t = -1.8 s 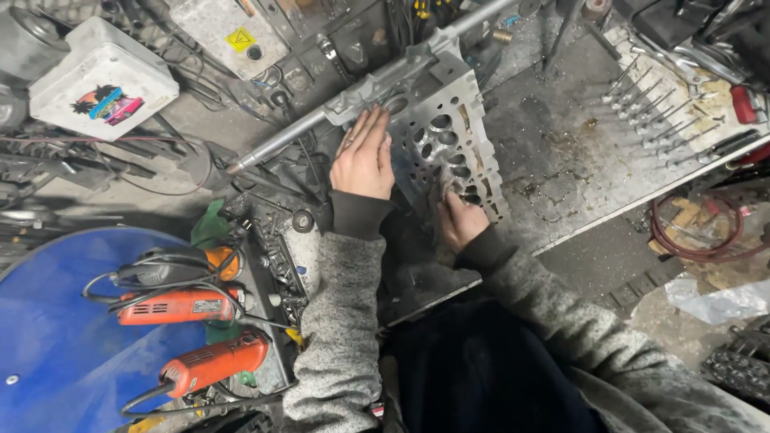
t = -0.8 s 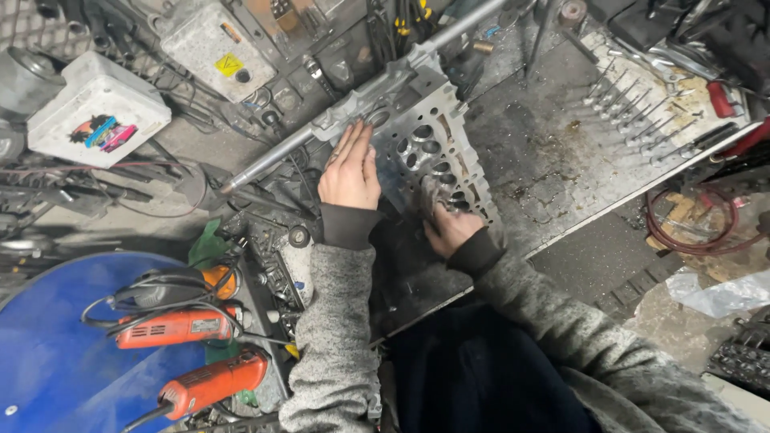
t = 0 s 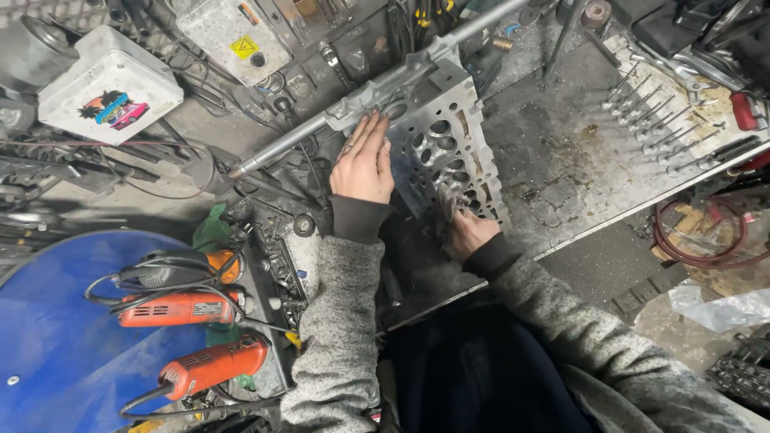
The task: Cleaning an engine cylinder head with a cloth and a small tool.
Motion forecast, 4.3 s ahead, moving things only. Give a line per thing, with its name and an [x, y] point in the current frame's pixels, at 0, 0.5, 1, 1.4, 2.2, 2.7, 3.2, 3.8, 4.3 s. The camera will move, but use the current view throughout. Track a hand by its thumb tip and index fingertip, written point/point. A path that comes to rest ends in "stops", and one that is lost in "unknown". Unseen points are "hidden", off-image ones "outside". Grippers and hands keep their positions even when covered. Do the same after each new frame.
grey cloth rag: [448, 212] [444, 211] [477, 243] [455, 227] [449, 227] [453, 228] [463, 246] [460, 240] [470, 247]
right hand: [454, 226]/[457, 218] [450, 218]/[452, 209] [468, 248]/[471, 239] [447, 246]/[457, 237] [450, 250]/[459, 246] [455, 246]/[461, 242] [458, 259]/[466, 259] [454, 256]/[463, 260] [463, 255]/[478, 259]

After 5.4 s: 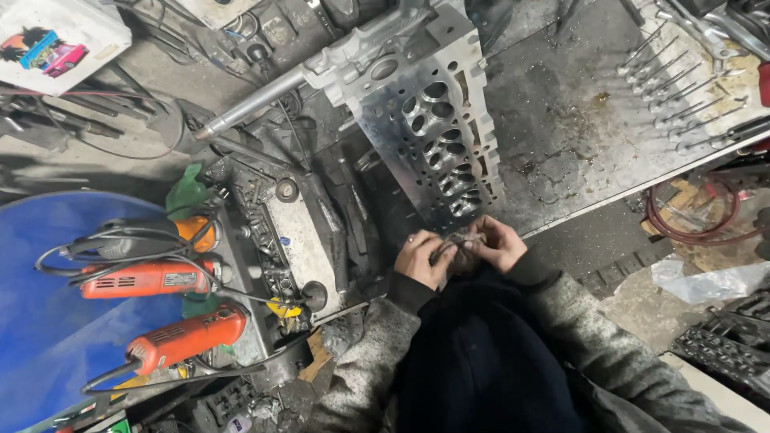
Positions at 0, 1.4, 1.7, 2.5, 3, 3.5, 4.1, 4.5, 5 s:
grey cloth rag: [463, 249] [457, 219] [470, 233] [461, 226] [460, 226] [463, 237] stops
left hand: [454, 250]/[443, 243] [455, 239]/[456, 223] [467, 249]/[470, 234] [458, 246]/[461, 228] [459, 247]/[461, 230] [463, 255]/[464, 239] [455, 250]/[459, 231] [459, 254]/[461, 236] [463, 250]/[455, 241]
right hand: [470, 243]/[470, 235] [467, 203]/[475, 209] [476, 221]/[479, 228] [468, 215]/[467, 223] [470, 211]/[472, 221] [469, 221]/[472, 228] [462, 237]/[462, 231] [458, 248]/[457, 245] [477, 230]/[480, 231]

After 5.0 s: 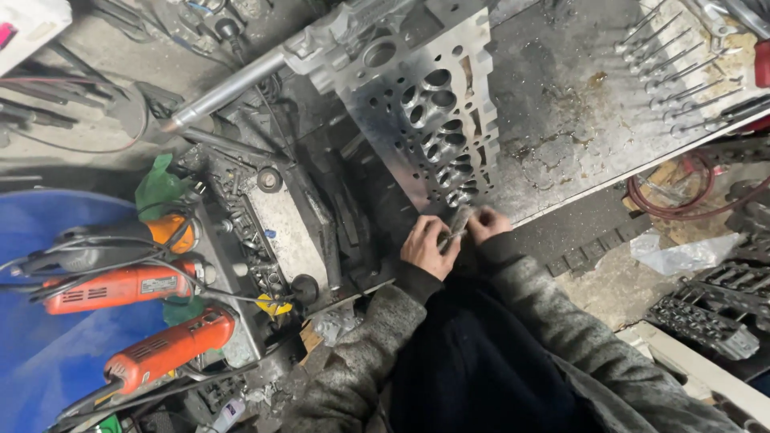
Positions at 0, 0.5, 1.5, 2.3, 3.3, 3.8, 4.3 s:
grey cloth rag: [457, 224] [470, 216] [472, 211] [467, 208] [458, 207] [466, 230] [471, 202]
left hand: [456, 237]/[448, 228] [476, 244]/[463, 235] [482, 239]/[468, 232] [483, 237]/[472, 230] [466, 217]/[458, 192] [436, 197]/[431, 200] [479, 235]/[462, 247]
right hand: [468, 212]/[471, 213] [474, 193]/[501, 160] [470, 191]/[496, 168] [469, 187]/[498, 138] [466, 186]/[505, 144] [482, 236]/[484, 225] [493, 169]/[495, 163]

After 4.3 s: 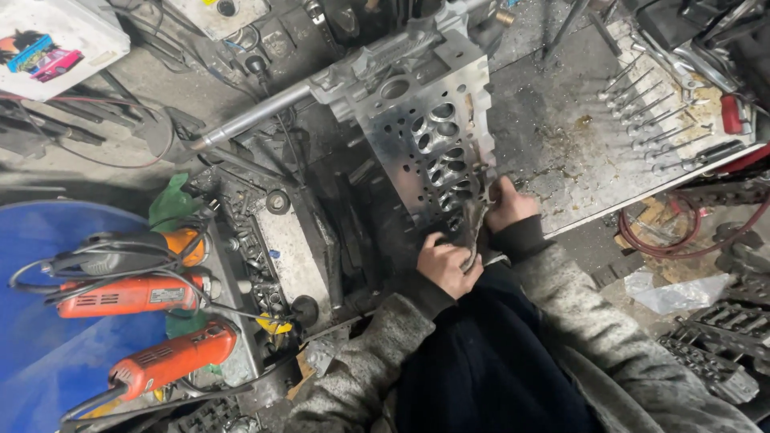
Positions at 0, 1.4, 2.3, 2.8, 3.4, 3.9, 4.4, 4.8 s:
grey cloth rag: [474, 227] [470, 222] [466, 213] [468, 213] [466, 195] [465, 199] [464, 188] [459, 182]
left hand: [482, 257]/[465, 269] [491, 254]/[464, 257] [482, 245]/[459, 248] [487, 250]/[463, 250] [483, 238]/[472, 234] [483, 239]/[464, 243] [477, 235]/[464, 231] [473, 229]/[462, 226]
right hand: [495, 198]/[497, 193] [477, 209]/[479, 211] [475, 202]/[481, 192] [479, 198]/[479, 190] [480, 165]/[479, 160] [470, 180]/[477, 171] [471, 162]/[478, 162] [468, 153]/[474, 152]

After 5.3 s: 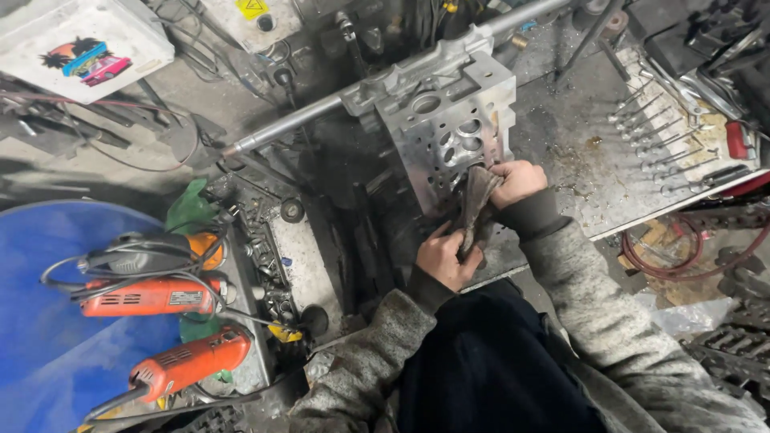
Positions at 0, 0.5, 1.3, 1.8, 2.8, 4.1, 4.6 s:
grey cloth rag: [476, 201] [477, 188] [472, 185] [469, 165] [466, 177] [624, 241] [610, 223]
steel engine valve: [680, 188] [680, 188] [680, 188] [680, 188] [680, 188] [706, 177] [655, 215]
left hand: [480, 246]/[466, 246] [487, 239]/[471, 236] [482, 232]/[467, 228] [483, 224]/[457, 228] [460, 235]/[443, 228] [627, 240]/[608, 242] [609, 221]/[602, 229]
right hand: [479, 178]/[486, 173] [481, 158]/[487, 159] [486, 156]/[486, 156] [488, 128]/[491, 126] [481, 151]/[484, 146] [686, 177]/[702, 175] [676, 216]/[660, 217]

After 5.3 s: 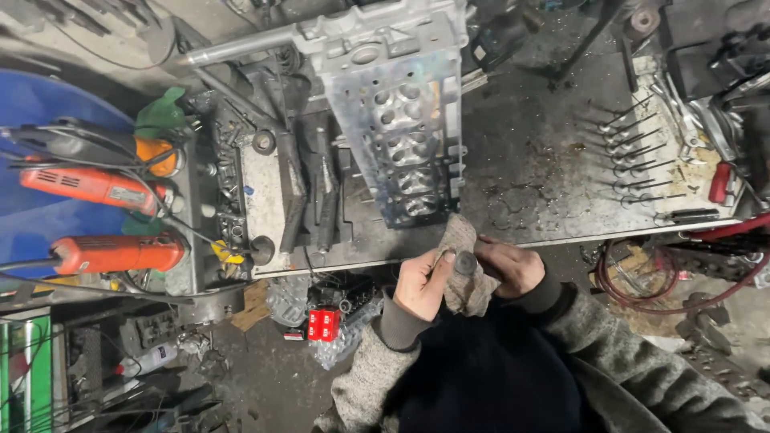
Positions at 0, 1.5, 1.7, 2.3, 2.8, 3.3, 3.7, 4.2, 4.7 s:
grey cloth rag: [464, 274] [363, 269] [366, 267] [371, 274] [373, 290] [357, 284] [377, 311] [354, 278] [342, 286]
steel engine valve: [469, 261] [363, 266] [367, 264] [389, 238] [360, 255] [353, 266] [389, 279] [403, 267] [381, 279]
left hand: [451, 255]/[457, 266] [359, 267]/[364, 275] [361, 267]/[366, 274] [341, 254]/[350, 248] [344, 258]/[346, 238] [353, 269]/[341, 249] [347, 279]/[336, 264] [313, 254]/[309, 243] [323, 252]/[326, 236]
right hand: [480, 267]/[473, 251] [393, 265]/[381, 250] [396, 260]/[391, 251] [409, 255]/[403, 250] [390, 266]/[386, 272] [382, 271]/[382, 270] [420, 284]/[429, 300] [418, 231]/[403, 241] [397, 239]/[385, 255]

